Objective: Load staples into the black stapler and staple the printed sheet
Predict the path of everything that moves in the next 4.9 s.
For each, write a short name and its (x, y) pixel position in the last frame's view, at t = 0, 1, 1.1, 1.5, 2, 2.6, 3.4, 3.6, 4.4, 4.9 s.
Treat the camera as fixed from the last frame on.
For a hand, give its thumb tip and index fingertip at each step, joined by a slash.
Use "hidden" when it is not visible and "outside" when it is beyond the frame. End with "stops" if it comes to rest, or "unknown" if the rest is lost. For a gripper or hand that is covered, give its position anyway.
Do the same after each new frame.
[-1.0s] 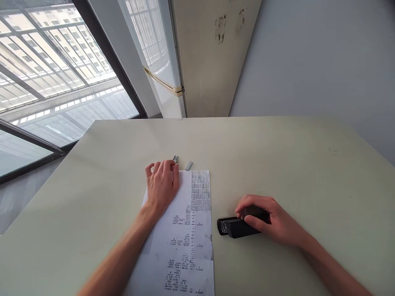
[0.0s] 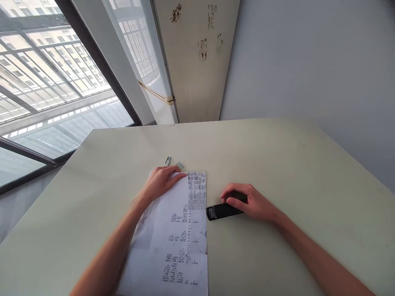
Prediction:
black stapler: (228, 209) (226, 213) (225, 213) (223, 214) (217, 211) (217, 207) (217, 207) (217, 207) (217, 206) hidden
printed paper sheet: (170, 230) (174, 240) (175, 242) (181, 242) (184, 234) (187, 232) (189, 233) stops
left hand: (185, 174)/(180, 179) (198, 224)/(204, 204) (203, 228)/(208, 202) (205, 233)/(211, 211) (209, 256)/(219, 225) (210, 250)/(218, 223) (212, 249)/(219, 222) stops
right hand: (225, 200)/(223, 202) (221, 198)/(218, 197) (218, 198)/(215, 197) (217, 194)/(208, 188) (210, 191)/(205, 186) (208, 190)/(207, 185) (210, 189)/(209, 183) (210, 190)/(209, 183) (211, 190)/(210, 184) (211, 191)/(208, 180)

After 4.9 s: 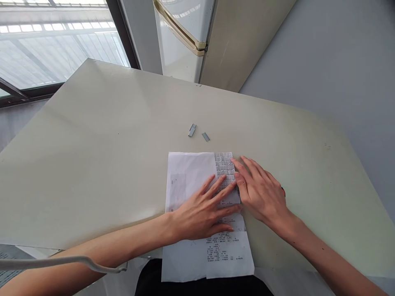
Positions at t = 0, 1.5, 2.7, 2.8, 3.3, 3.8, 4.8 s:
black stapler: hidden (271, 186) (270, 174) (270, 176) (270, 183) (272, 182) (273, 181)
printed paper sheet: (206, 211) (197, 206) (198, 200) (198, 199) (201, 197) (194, 202) (193, 200)
left hand: (232, 231)/(242, 206) (227, 225)/(238, 197) (222, 212)/(234, 194) (222, 213)/(234, 192) (222, 206)/(234, 187) (185, 147)/(181, 140) (187, 146)/(176, 149)
right hand: (238, 175)/(232, 161) (293, 183)/(272, 188) (291, 169)/(273, 175) (292, 170)/(273, 176) (290, 174)/(274, 181) (295, 170)/(275, 180) (293, 169)/(275, 180)

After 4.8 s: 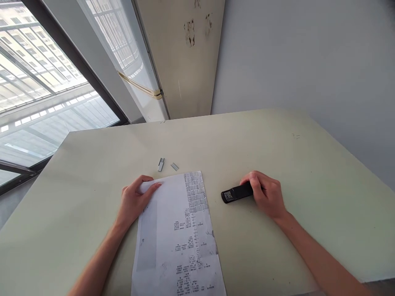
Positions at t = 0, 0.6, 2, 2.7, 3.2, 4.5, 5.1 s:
black stapler: (241, 192) (242, 192) (251, 173) (268, 164) (268, 162) (226, 197) (215, 195)
printed paper sheet: (175, 232) (176, 228) (199, 227) (286, 181) (293, 183) (285, 182) (285, 182)
left hand: (159, 183)/(153, 187) (161, 177)/(159, 179) (190, 265)/(202, 227) (272, 185)/(267, 184) (274, 212)/(277, 204) (211, 205)/(207, 201) (192, 202)/(198, 188)
right hand: (252, 175)/(245, 189) (252, 174)/(245, 187) (246, 173)/(249, 172) (263, 164)/(265, 158) (265, 164)/(267, 157) (238, 189)/(229, 183) (235, 187)/(227, 186)

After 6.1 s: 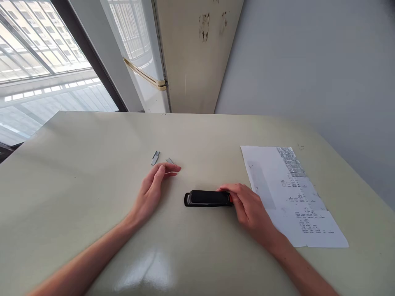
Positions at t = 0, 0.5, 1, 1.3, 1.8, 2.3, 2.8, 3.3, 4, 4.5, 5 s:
black stapler: (209, 198) (210, 198) (210, 199) (211, 197) (216, 201) (219, 206) (228, 195) (227, 194) (224, 198) (224, 199) (221, 195)
left hand: (164, 165)/(176, 170) (154, 161)/(166, 167) (161, 163)/(171, 172) (164, 165)/(175, 175) (172, 172)/(183, 174) (176, 176)/(189, 177) (176, 181)/(183, 172) (184, 195)/(192, 172) (187, 207)/(202, 181) (191, 206)/(203, 184) (189, 194)/(193, 182)
right hand: (233, 195)/(219, 193) (233, 194)/(221, 194) (223, 203)/(218, 194) (218, 203)/(218, 196) (224, 201)/(216, 203) (226, 197)/(222, 215) (236, 191)/(227, 196) (233, 193)/(230, 191) (226, 197)/(225, 192) (224, 202)/(225, 194) (220, 201)/(224, 192)

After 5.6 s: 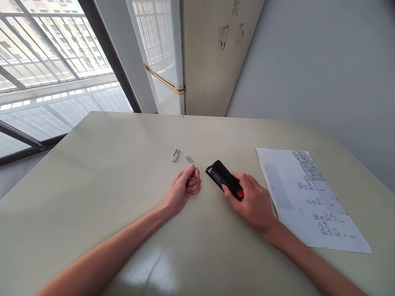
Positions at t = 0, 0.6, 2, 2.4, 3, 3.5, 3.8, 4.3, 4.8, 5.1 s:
black stapler: (225, 179) (190, 148) stops
printed paper sheet: (306, 196) (306, 196) (306, 196) (306, 196) (303, 194) (302, 193) (290, 203) (232, 236) (185, 234) (176, 239)
long staple strip: hidden (189, 178) (349, 183) stops
left hand: (195, 163)/(195, 180) (178, 161)/(195, 163) (202, 177)/(181, 186) (201, 171)/(200, 182) (199, 170)/(213, 168) (197, 168)/(211, 167) (198, 172)/(213, 170) (229, 229)/(245, 221) (193, 235)/(211, 228) (194, 238)/(208, 212)
right hand: (226, 185)/(229, 181) (199, 158)/(199, 149) (348, 181)/(350, 184) (357, 197)/(358, 193) (328, 199)/(326, 190) (320, 197)/(316, 184) (310, 203)/(305, 187) (252, 237)/(257, 206) (259, 229)/(253, 207) (233, 205)/(229, 187)

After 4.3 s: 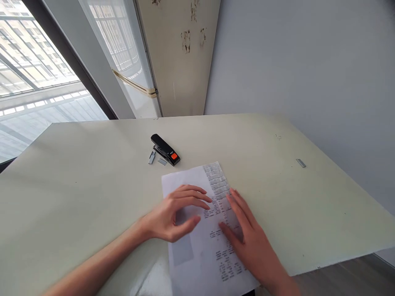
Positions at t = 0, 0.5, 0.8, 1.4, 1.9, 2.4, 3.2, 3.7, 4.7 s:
black stapler: (165, 150) (165, 150) (165, 150) (165, 152) (193, 153) (224, 177) (223, 186) stops
printed paper sheet: (207, 226) (162, 234) (152, 241) (130, 243) (125, 237) (134, 212) (132, 219) (133, 217) (138, 215)
small staple strip: (162, 161) (162, 161) (162, 161) (162, 161) (162, 161) (160, 153) (162, 152) (162, 152) hidden
left hand: (200, 219)/(213, 209) (169, 234)/(185, 222) (170, 236)/(181, 208) (157, 222)/(171, 197) (154, 211)/(165, 185) (162, 190)/(173, 171) (175, 174)/(180, 156) (180, 176)/(185, 156) unknown
right hand: (226, 224)/(228, 195) (230, 215)/(225, 196) (206, 198)/(203, 182) (167, 159)/(172, 153) (195, 156)/(197, 156) (231, 180)/(226, 176) (229, 192)/(223, 184) stops

